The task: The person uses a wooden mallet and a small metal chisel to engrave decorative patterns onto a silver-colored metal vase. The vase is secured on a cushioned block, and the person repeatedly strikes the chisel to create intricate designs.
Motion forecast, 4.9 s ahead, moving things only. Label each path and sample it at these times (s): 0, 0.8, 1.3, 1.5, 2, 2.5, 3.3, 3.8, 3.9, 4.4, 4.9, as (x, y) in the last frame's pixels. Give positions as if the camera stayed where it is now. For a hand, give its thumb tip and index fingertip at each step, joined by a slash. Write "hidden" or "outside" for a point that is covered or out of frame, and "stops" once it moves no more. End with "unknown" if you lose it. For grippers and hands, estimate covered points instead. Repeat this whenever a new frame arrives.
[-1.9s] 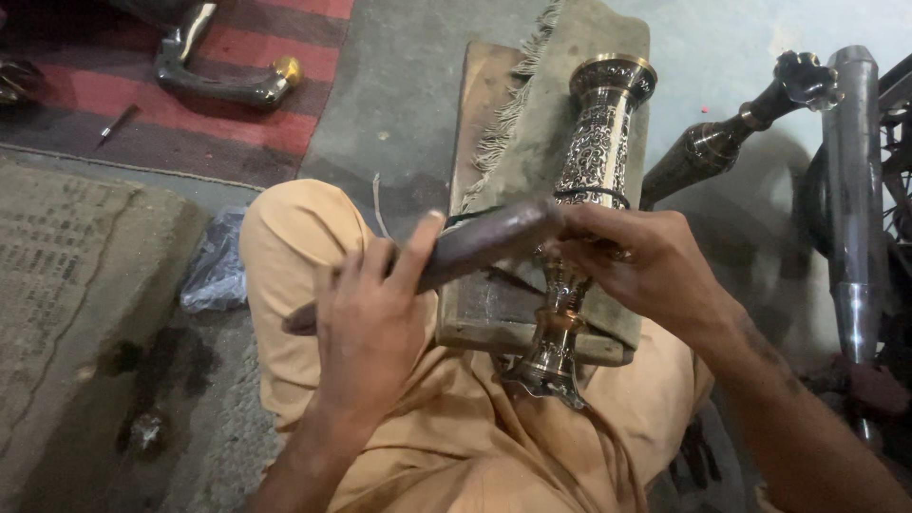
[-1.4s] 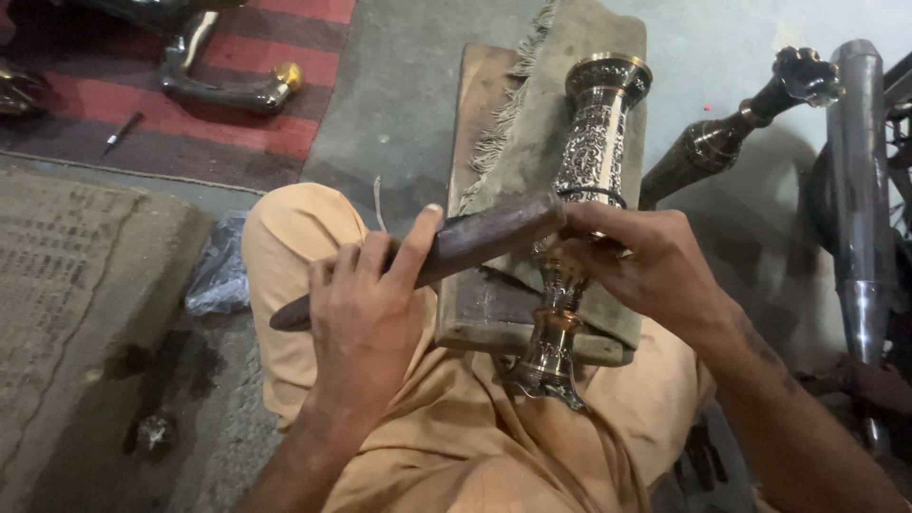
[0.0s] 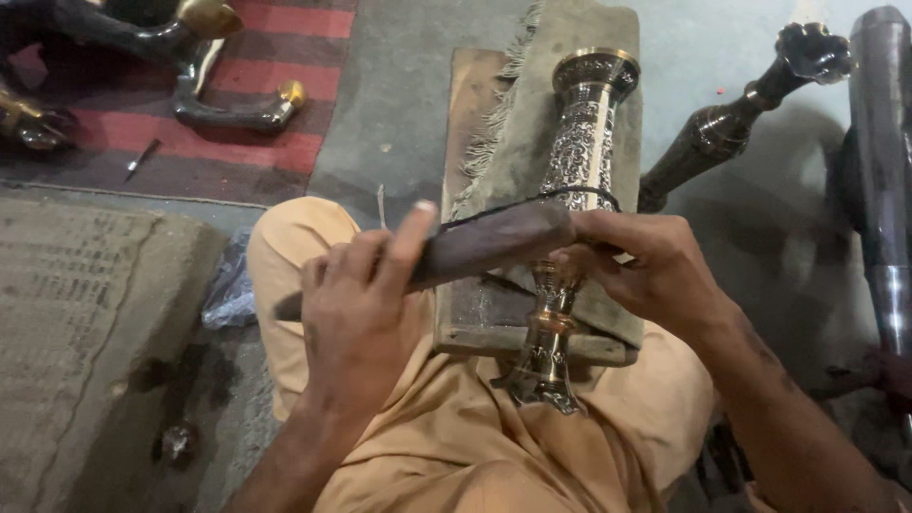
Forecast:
dark wooden mallet: (435, 258) (437, 263) (435, 263) (435, 264) (444, 260) (448, 263) (433, 251) (430, 247) (463, 262) (440, 241) (435, 229)
left hand: (417, 290)/(426, 215) (423, 279)/(436, 213) (429, 287)/(444, 214) (429, 279)/(448, 212) (435, 280)/(450, 208) (432, 262)/(457, 201) (426, 259)/(473, 203) (431, 254)/(486, 198) (441, 254)/(491, 196) (439, 242)/(500, 191) (417, 230)/(499, 190)
right hand: (564, 260)/(557, 226) (568, 261)/(560, 231) (572, 258)/(566, 241) (571, 262)/(563, 246) (580, 264)/(570, 247) (575, 260)/(577, 253) (575, 266)/(570, 253) (567, 277)/(567, 248) (564, 279)/(567, 251) (572, 271)/(566, 254) (574, 276)/(571, 246)

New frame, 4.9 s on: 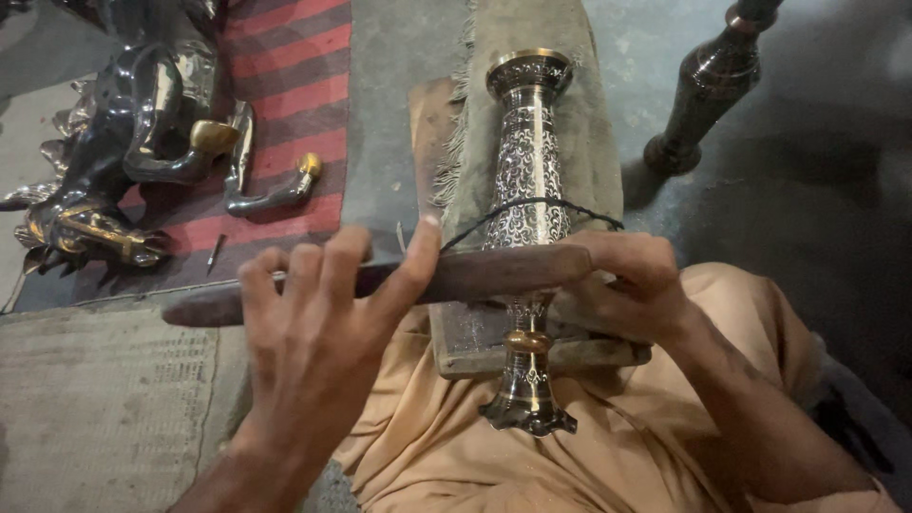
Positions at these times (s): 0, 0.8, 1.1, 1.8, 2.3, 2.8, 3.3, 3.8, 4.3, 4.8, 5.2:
dark wooden mallet: (385, 284) (397, 377) (474, 444) hidden hidden (514, 372) (504, 394) (496, 411) (490, 424) (427, 429) (420, 398)
small metal chisel: hidden (645, 266) (629, 391) hidden hidden hidden hidden (634, 251) (630, 295) (582, 290) (585, 301)
engraved silver vase: (529, 221) (529, 221) (529, 221) (567, 271) (556, 212) (553, 198) (545, 202) (532, 179) stops
cloth-cushioned wooden block: (490, 185) (490, 185) (490, 185) (537, 227) (530, 232) (506, 210) stops
black cord: (513, 204) (513, 204) (513, 204) (513, 204) (513, 204) (512, 219) (518, 280) stops
left hand: (377, 285)/(428, 235) (377, 419)/(382, 363) (418, 433)/(425, 400) (565, 38)/(555, 16) (480, 73)/(485, 58) (536, 244)/(510, 236) (591, 367)/(595, 338) (591, 378)/(612, 342) (458, 401)/(450, 378) (410, 438)/(399, 409) (440, 444)/(430, 386)
right hand: (565, 282)/(549, 254) (677, 275)/(687, 264) (636, 403)/(642, 375) (547, 403)/(574, 348) (568, 360)/(575, 316) (573, 319)/(656, 231) (587, 289)/(615, 238) (597, 254)/(601, 246) (641, 291)/(624, 271) (578, 322)/(572, 290) (592, 327)/(587, 290)

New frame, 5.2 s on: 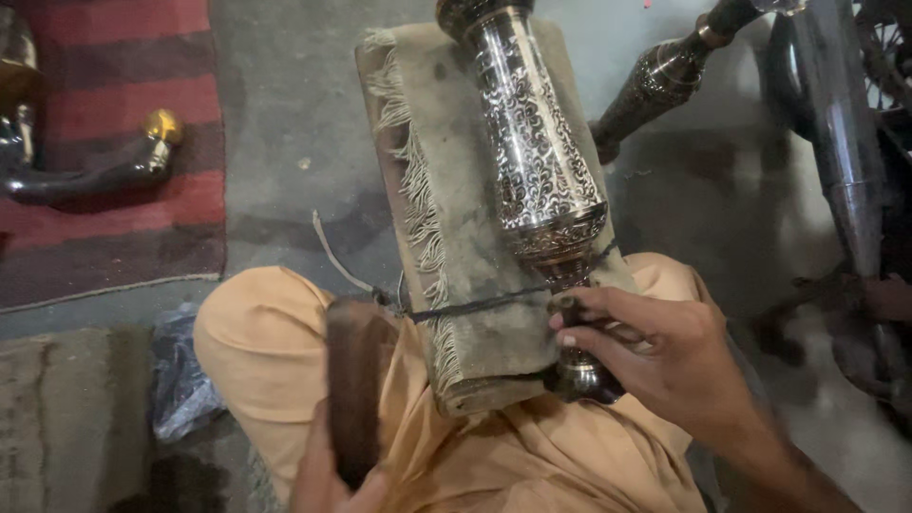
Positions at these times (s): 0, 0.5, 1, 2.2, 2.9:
dark wooden mallet: (353, 420) (422, 401) (432, 366) (441, 331) (443, 329)
small metal chisel: (566, 309) (577, 317) (583, 319) (589, 326) (577, 324)
left hand: (379, 463)/(356, 400) (418, 449)/(418, 369) (434, 403)/(440, 310) (427, 371)/(447, 282) (426, 379)/(444, 288)
right hand: (575, 336)/(567, 296) (584, 343)/(576, 305) (593, 349)/(588, 304) (591, 355)/(587, 309) (587, 350)/(582, 312)

